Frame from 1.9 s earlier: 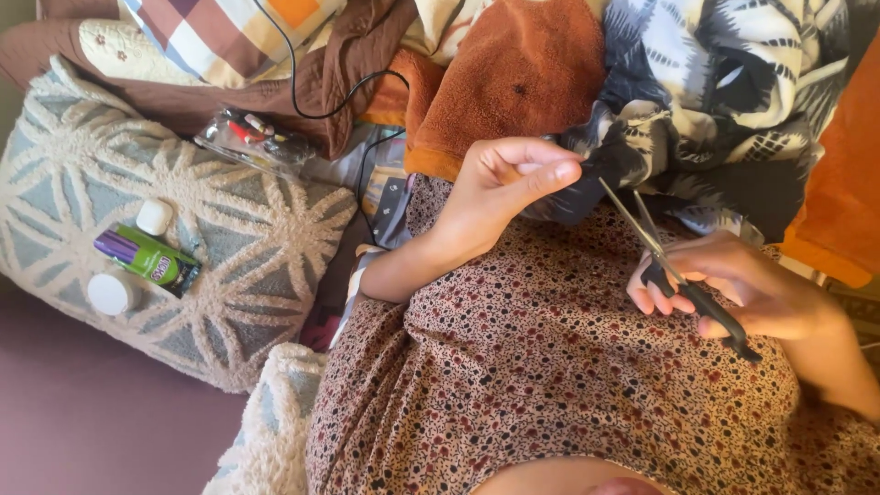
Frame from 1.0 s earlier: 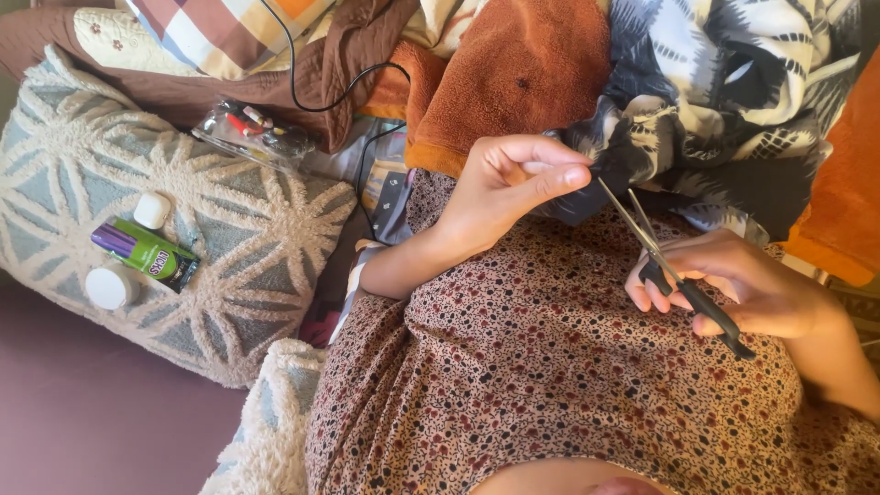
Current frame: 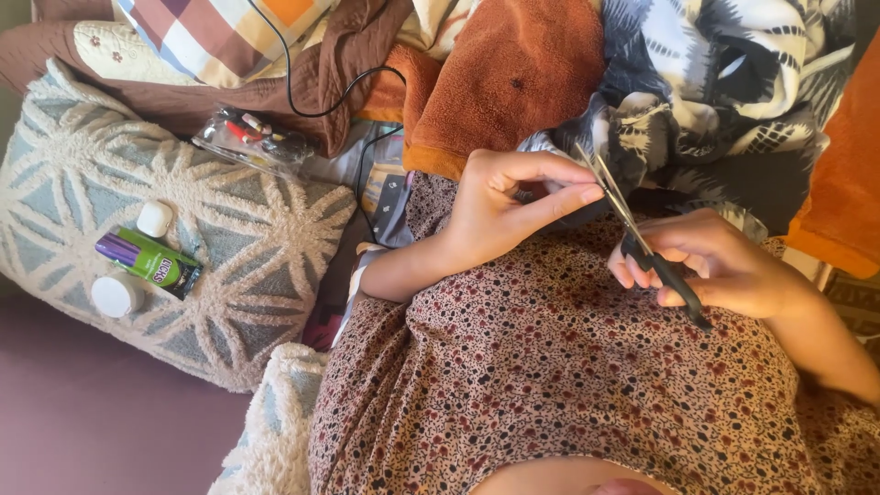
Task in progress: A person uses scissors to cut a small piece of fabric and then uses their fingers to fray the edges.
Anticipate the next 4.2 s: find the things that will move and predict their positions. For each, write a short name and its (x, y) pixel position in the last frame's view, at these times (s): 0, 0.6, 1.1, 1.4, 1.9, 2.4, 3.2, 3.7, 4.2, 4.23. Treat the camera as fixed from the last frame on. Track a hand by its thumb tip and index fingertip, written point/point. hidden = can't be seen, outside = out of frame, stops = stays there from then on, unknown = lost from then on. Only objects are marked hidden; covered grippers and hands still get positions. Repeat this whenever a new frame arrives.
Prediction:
black-handled scissors: (642, 245) (703, 234) (658, 265) (666, 258) (666, 263) (670, 263) (674, 249) (659, 259) stops
left hand: (592, 201)/(596, 181) (613, 216)/(621, 203) (571, 178)/(584, 164) (574, 182)/(586, 169) (570, 178)/(580, 164) (575, 187)/(583, 167) (582, 185)/(593, 166) (563, 169)/(575, 161) (574, 182)/(584, 169) (578, 189)/(590, 168)
right hand: (650, 298)/(647, 293) (721, 302)/(685, 297) (675, 323)/(660, 317) (679, 313)/(671, 313) (705, 309)/(658, 268) (685, 317)/(669, 317) (691, 314)/(681, 309) (672, 314)/(663, 315) (675, 306)/(675, 313) (677, 305)/(678, 310)

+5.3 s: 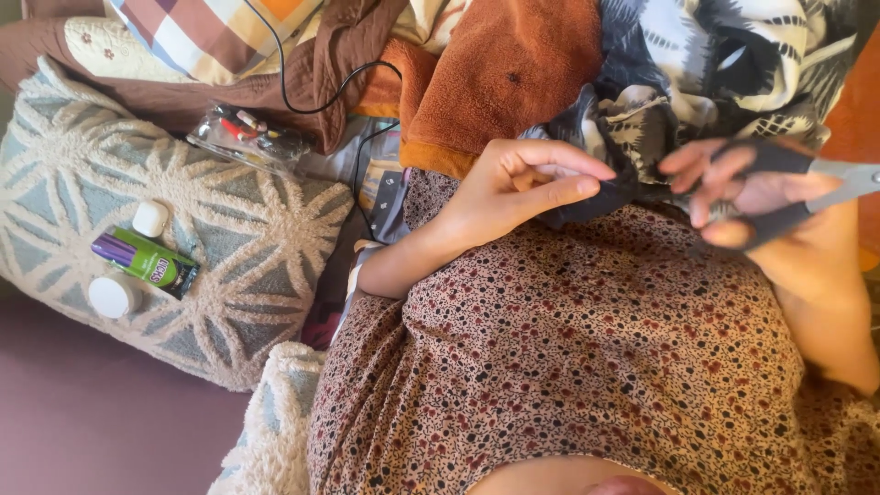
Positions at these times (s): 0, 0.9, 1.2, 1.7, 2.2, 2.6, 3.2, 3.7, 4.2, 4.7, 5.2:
black-handled scissors: (804, 187) (768, 140) (759, 128) stops
black and white patterned fabric: (685, 104) (698, 101) (691, 107) (695, 112) (695, 109) (705, 112) (710, 113) (710, 113) (712, 115) stops
left hand: (592, 192)/(609, 173) (594, 200)/(616, 169) (595, 198)/(614, 159) (600, 205)/(620, 161) (611, 203)/(609, 189) (610, 214)/(584, 213) (618, 210)/(601, 206) (609, 223)/(620, 208) (608, 231)/(616, 201) (586, 224)/(586, 234) (596, 209)/(588, 230)
right hand: (705, 231)/(706, 196) (660, 191)/(676, 171) (616, 206)/(614, 195) (626, 190)/(624, 187) (619, 197)/(626, 184) (626, 189)/(636, 197) (622, 205)/(638, 196) (683, 235)/(669, 221) (645, 206)/(657, 201) (633, 269)/(652, 245) (626, 224)/(631, 213)

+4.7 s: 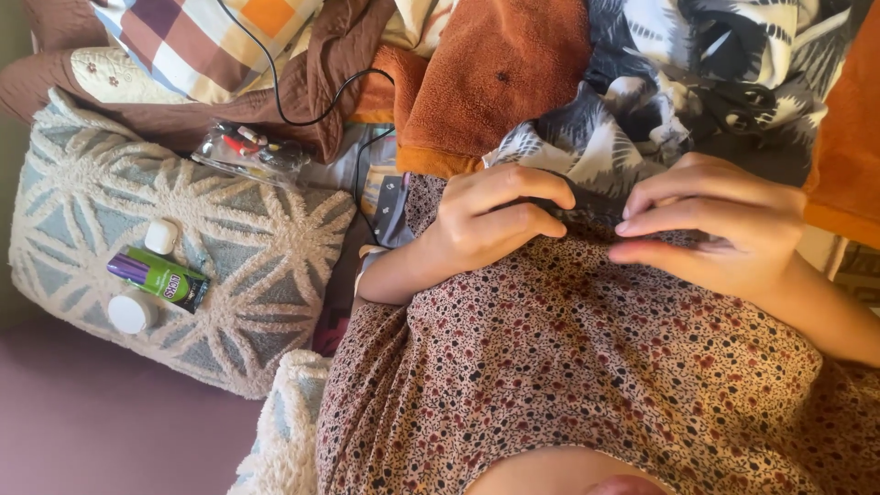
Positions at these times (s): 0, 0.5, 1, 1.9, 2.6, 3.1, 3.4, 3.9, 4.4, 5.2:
black-handled scissors: (741, 107) (741, 107) (741, 107) (741, 107) (741, 107) (741, 107) (741, 107) (732, 80) (724, 53) (522, 13)
black and white patterned fabric: (677, 102) (675, 104) (679, 100) (676, 106) (678, 109) (696, 98) (718, 82) (717, 71) (665, 65) (698, 39)
left hand: (555, 215)/(558, 226) (566, 200)/(561, 221) (606, 221)/(600, 193) (592, 224)/(584, 223) (585, 233)/(582, 239) (607, 207)/(608, 196) (557, 242)/(549, 239) (548, 291)/(553, 282) (545, 281)/(554, 270) (526, 131)/(533, 128)
right hand: (615, 257)/(631, 232) (604, 212)/(607, 201) (620, 210)/(613, 195) (621, 235)/(621, 233) (629, 234)/(620, 254) (624, 197)/(623, 181) (621, 253)/(608, 247) (723, 87)/(722, 68) (762, 74)/(756, 58) (601, 68)/(540, 95)

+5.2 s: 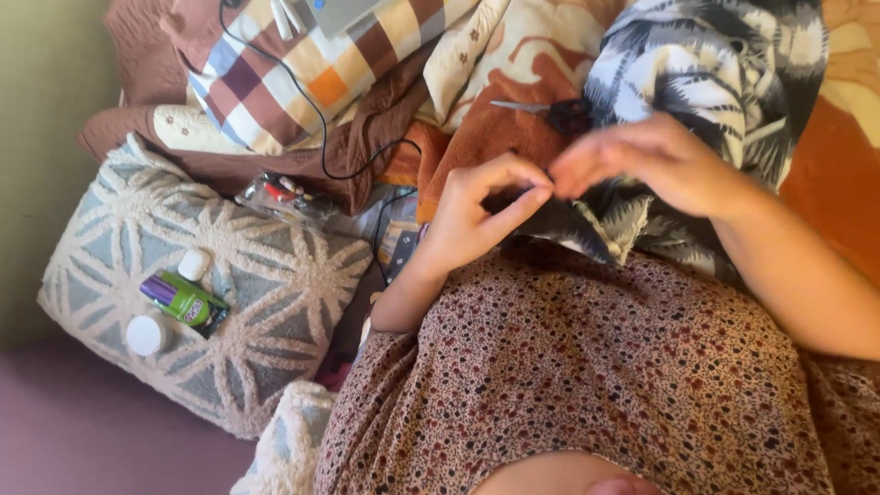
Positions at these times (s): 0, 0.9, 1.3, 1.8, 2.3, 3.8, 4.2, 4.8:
black and white patterned fabric: (667, 138) (714, 148) (661, 151) (647, 166) (651, 175) (654, 180) stops
left hand: (546, 192)/(551, 191) (643, 213)/(658, 185) (595, 189)/(590, 190) (567, 173)/(560, 177) (549, 168)/(566, 178) (577, 222)/(578, 197) (549, 181)/(549, 187) (556, 186)/(557, 195)
right hand: (601, 153)/(556, 172) (655, 224)/(637, 200) (603, 232)/(601, 202) (580, 210)/(600, 212) (575, 214)/(585, 212) (567, 230)/(565, 218) (587, 220)/(579, 213) (584, 221)/(576, 218)

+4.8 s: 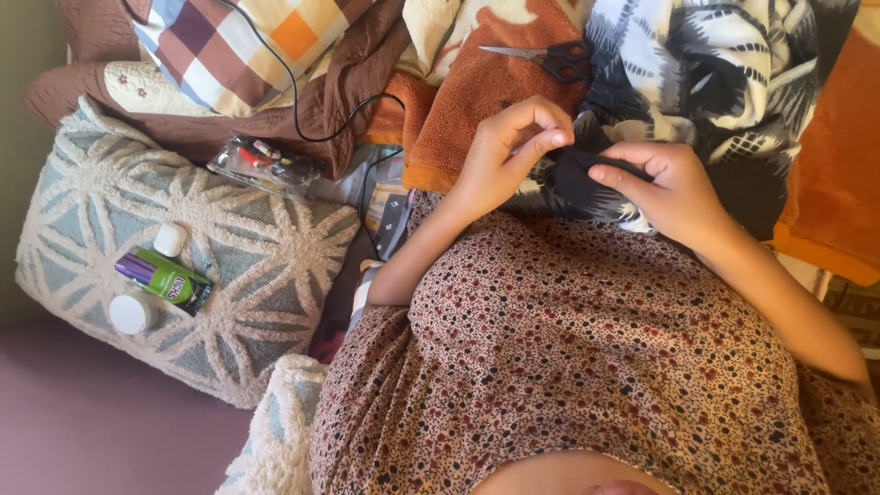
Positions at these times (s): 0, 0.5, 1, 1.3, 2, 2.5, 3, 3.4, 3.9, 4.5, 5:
left hand: (565, 134)/(565, 144) (556, 133)/(557, 150) (588, 172)/(598, 151) (592, 166)/(589, 160) (583, 170)/(588, 156) (579, 153)/(580, 152) (582, 164)/(586, 153) (581, 164)/(583, 148) (525, 100)/(529, 103) (494, 102)/(500, 96) (560, 148)/(558, 138)
right hand: (593, 172)/(584, 167) (593, 177)/(584, 163) (604, 176)/(587, 166) (606, 176)/(587, 156) (587, 182)/(590, 162) (587, 181)/(586, 157) (593, 172)/(595, 159) (598, 179)/(591, 152) (603, 167)/(598, 162) (604, 169)/(599, 161) (598, 190)/(583, 167)

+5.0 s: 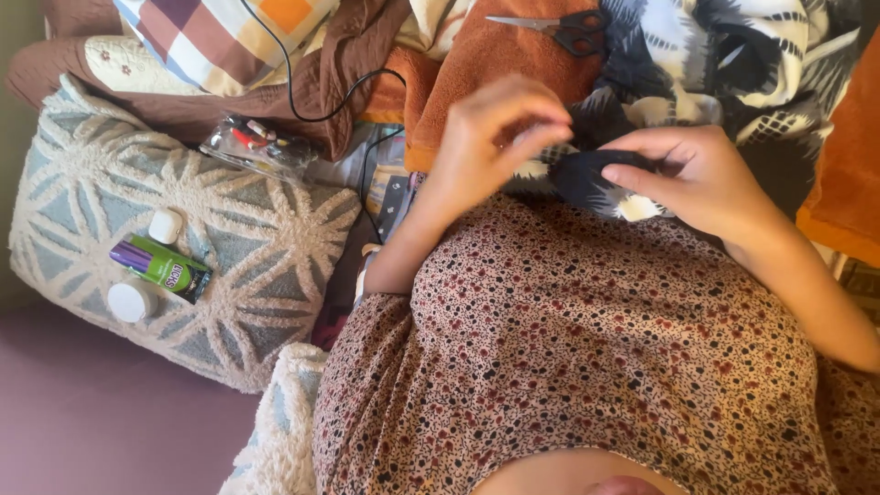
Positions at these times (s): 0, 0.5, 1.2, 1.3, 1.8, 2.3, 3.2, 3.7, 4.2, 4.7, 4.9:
left hand: (569, 132)/(567, 121) (594, 154)/(593, 145) (600, 166)/(600, 149) (598, 164)/(600, 144) (591, 154)/(587, 149) (597, 161)/(597, 144) (507, 82)/(511, 85) (589, 168)/(595, 146) (587, 162)/(590, 160) (600, 166)/(599, 142) (599, 162)/(600, 144)
right hand: (608, 176)/(593, 152) (605, 177)/(593, 146) (608, 161)/(605, 145) (607, 161)/(607, 143) (607, 168)/(604, 162) (601, 170)/(600, 157) (611, 165)/(609, 152) (596, 176)/(589, 160) (629, 161)/(624, 143) (622, 152)/(620, 145) (618, 157)/(616, 143)

